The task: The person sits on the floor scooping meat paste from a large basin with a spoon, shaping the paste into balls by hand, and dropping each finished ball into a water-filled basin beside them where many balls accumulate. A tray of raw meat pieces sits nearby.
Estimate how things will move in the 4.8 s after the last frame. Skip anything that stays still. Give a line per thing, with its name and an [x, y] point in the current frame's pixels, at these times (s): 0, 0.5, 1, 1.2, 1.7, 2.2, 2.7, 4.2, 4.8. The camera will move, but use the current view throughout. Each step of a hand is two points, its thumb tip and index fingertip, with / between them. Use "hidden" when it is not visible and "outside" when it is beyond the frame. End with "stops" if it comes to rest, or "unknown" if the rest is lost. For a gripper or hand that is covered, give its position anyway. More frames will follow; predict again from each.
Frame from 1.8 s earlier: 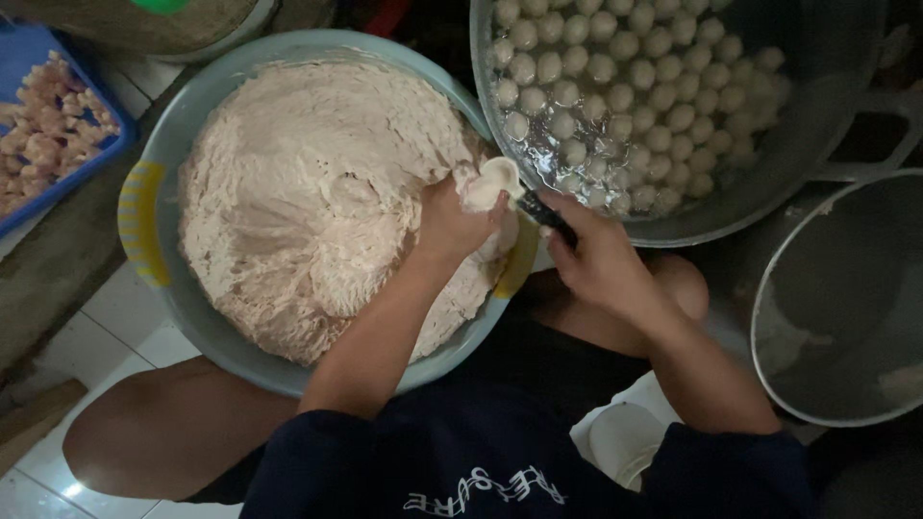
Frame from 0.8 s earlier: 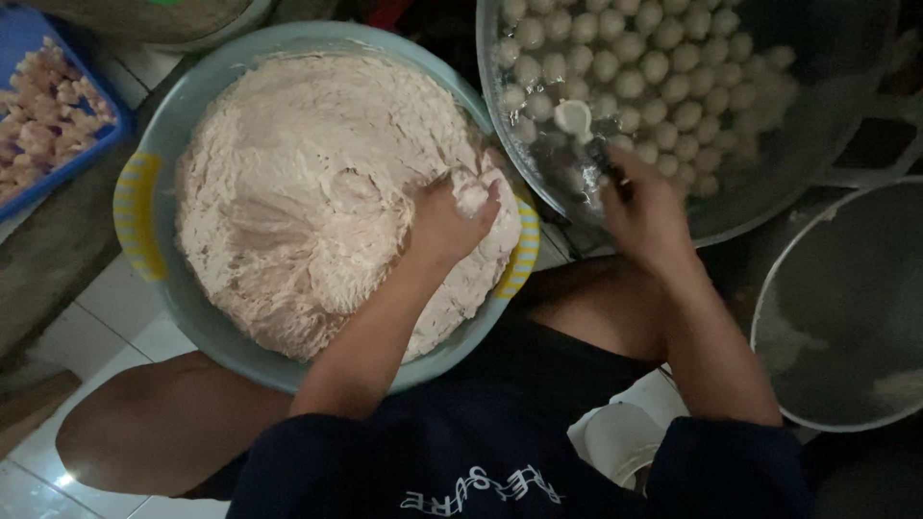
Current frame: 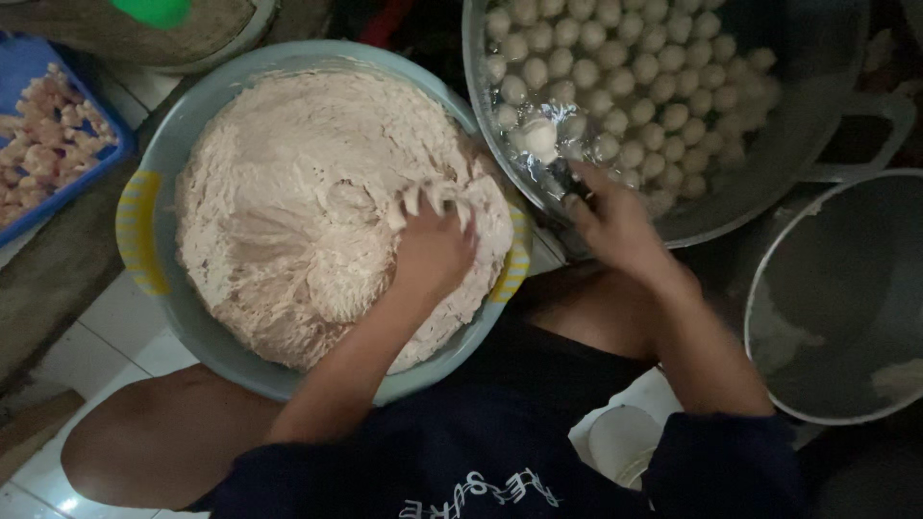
white spoon with black handle: [558, 167] [567, 167] [526, 202] [509, 208] [570, 151] [511, 205] [572, 151] [589, 135] [518, 212]
left hand: [478, 222]/[458, 205] [507, 235]/[454, 204] [488, 197]/[471, 191] [487, 196]/[474, 188] [504, 199]/[477, 178] [495, 189]/[485, 177] [505, 192]/[474, 182] [485, 192]/[474, 171] [500, 194]/[482, 185]
right hand: [571, 198]/[567, 158] [585, 193]/[579, 158] [547, 232]/[539, 199] [530, 239]/[518, 193] [586, 184]/[582, 141] [539, 238]/[523, 194] [586, 184]/[580, 139] [593, 165]/[608, 135] [541, 242]/[528, 217]

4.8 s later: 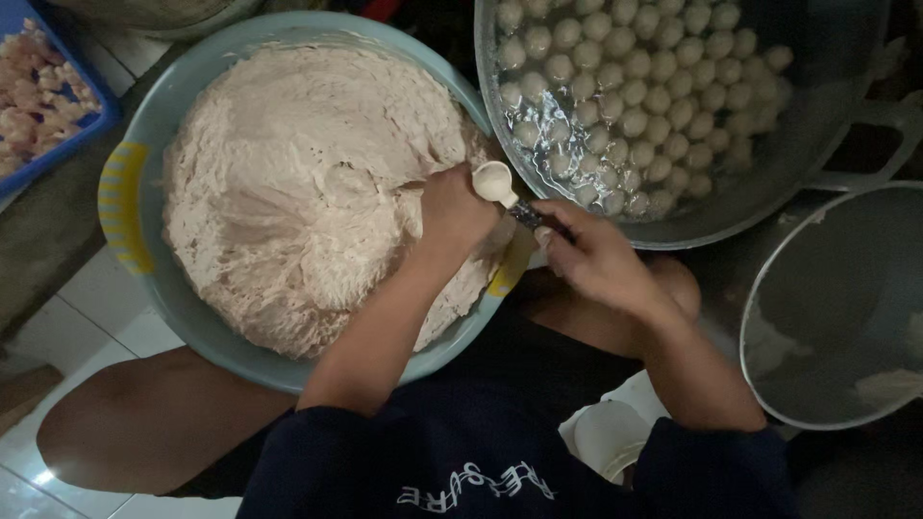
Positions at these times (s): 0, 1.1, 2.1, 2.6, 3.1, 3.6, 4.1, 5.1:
white spoon with black handle: [522, 211] [560, 172] [569, 154] [590, 144] [521, 208] [540, 189] [542, 195] [423, 268]
left hand: [504, 189]/[485, 179] [501, 196]/[481, 174] [392, 142]/[315, 134] [496, 179]/[470, 173] [498, 183]/[479, 173] [502, 188]/[486, 175] [485, 222]/[441, 193] [405, 322]/[371, 300]
right hand: [545, 243]/[532, 216] [567, 202]/[569, 155] [573, 189]/[576, 139] [595, 178]/[606, 145] [545, 241]/[528, 206] [563, 224]/[554, 181] [557, 224]/[550, 190] [446, 461]/[432, 445]

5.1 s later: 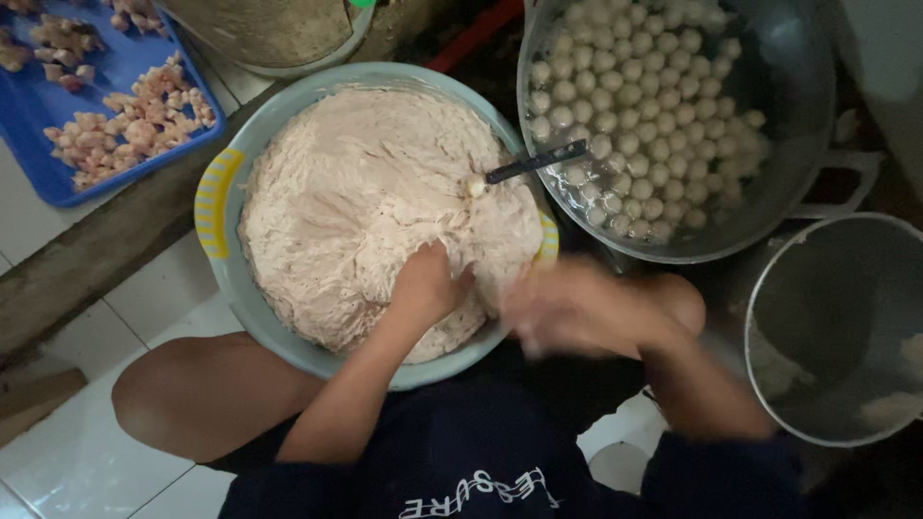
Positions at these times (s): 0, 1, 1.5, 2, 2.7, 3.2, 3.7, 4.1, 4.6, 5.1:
white spoon with black handle: [522, 167] [522, 167] [522, 167] [512, 175] [628, 159] [585, 177] [579, 171] [635, 132] [576, 171] [592, 158]
left hand: [472, 270]/[441, 255] [461, 291]/[434, 273] [458, 286]/[432, 266] [468, 276]/[439, 235] [517, 198]/[479, 182] [542, 182]/[526, 164] [546, 174]/[523, 165] [547, 169]/[532, 160] [544, 172]/[530, 168] [550, 160]/[537, 148]
right hand: [532, 335]/[518, 326] outside outside [548, 191]/[531, 167] [640, 176]/[643, 164] [598, 209]/[599, 188] [594, 199]/[582, 178] [635, 166]/[635, 142] [594, 200]/[580, 175] [607, 188]/[602, 159]

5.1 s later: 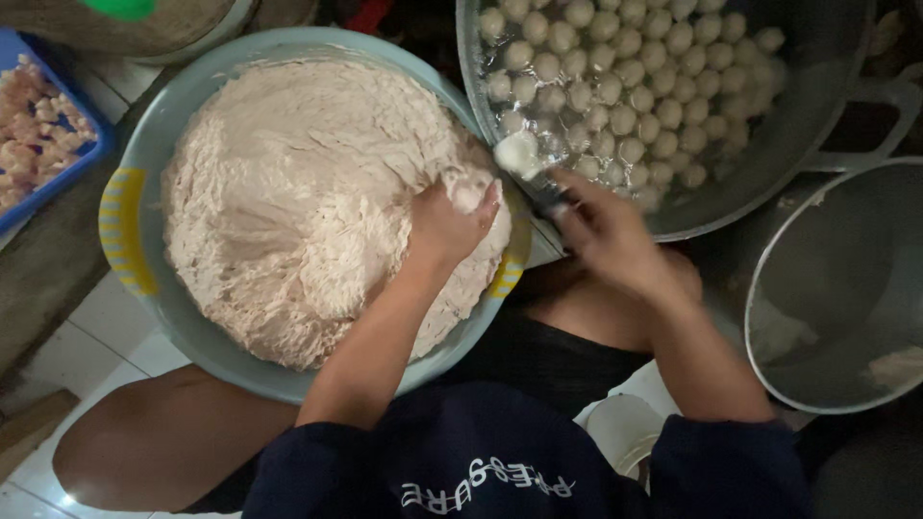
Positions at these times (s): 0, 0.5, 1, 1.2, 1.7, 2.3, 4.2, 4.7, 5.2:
white spoon with black handle: [542, 186] [524, 196] [566, 139] [527, 201] [528, 206] [517, 217] hidden hidden hidden
left hand: [493, 186]/[475, 169] [483, 205]/[457, 186] [474, 205]/[464, 196] [496, 196]/[479, 193] [495, 209]/[471, 188] [493, 203]/[473, 179] [220, 358]/[213, 352] [221, 360]/[218, 352] [242, 383]/[230, 365]
right hand: [568, 215]/[559, 175] [547, 226]/[532, 186] [575, 174]/[587, 135] [551, 236]/[539, 201] [554, 236]/[538, 201] [540, 245]/[527, 205] unknown

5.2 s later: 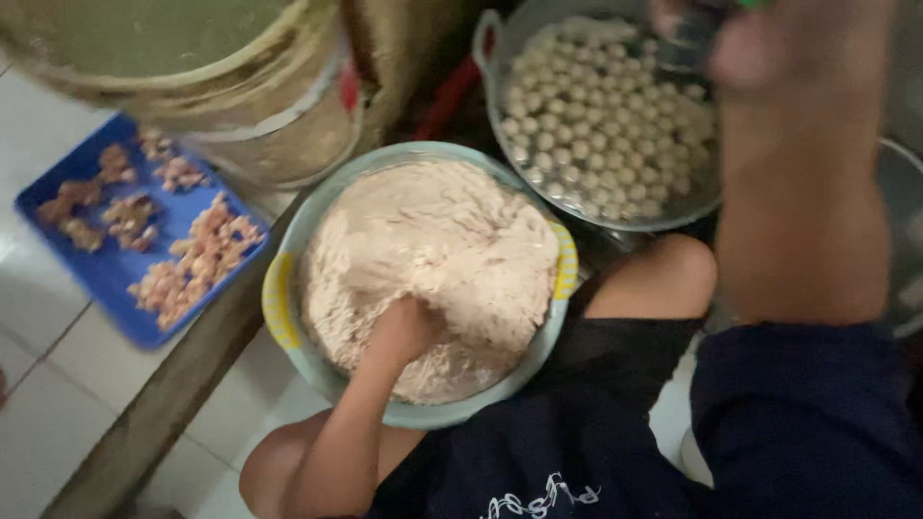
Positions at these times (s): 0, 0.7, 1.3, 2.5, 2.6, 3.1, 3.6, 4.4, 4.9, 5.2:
white spoon with black handle: hidden outside [858, 254] [602, 58] [574, 36] [673, 127] [641, 150] [645, 128] [629, 152] [647, 125]
left hand: [449, 331]/[435, 322] [449, 304]/[427, 305] [449, 297]/[427, 299] [446, 259]/[406, 239] [452, 253]/[408, 233] [545, 192]/[518, 206] [604, 160]/[587, 158] [602, 156]/[583, 154] [595, 165]/[577, 163] [605, 162]/[581, 157]

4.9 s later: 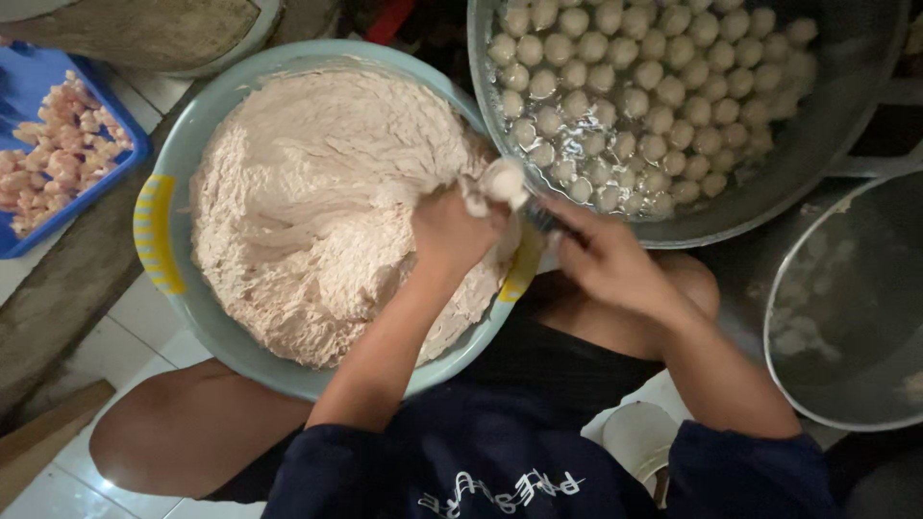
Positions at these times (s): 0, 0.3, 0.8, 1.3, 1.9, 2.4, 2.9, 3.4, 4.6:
white spoon with black handle: [537, 211] [593, 156] [608, 161] [536, 211] [606, 160] [552, 208] [527, 221] [582, 165] [530, 223]
left hand: [497, 205]/[476, 192] [505, 209]/[480, 189] [508, 209]/[486, 199] [509, 203]/[496, 191] [482, 210]/[440, 193] [503, 199]/[487, 192] [502, 207]/[483, 192] [504, 196]/[491, 182] [505, 204]/[493, 186]
right hand: [559, 241]/[544, 202] [601, 183]/[601, 142] [617, 187]/[622, 151] [559, 241]/[547, 200] [620, 189]/[616, 152] [579, 230]/[574, 204] [558, 244]/[544, 211] [599, 197]/[598, 160] [550, 256]/[534, 209]

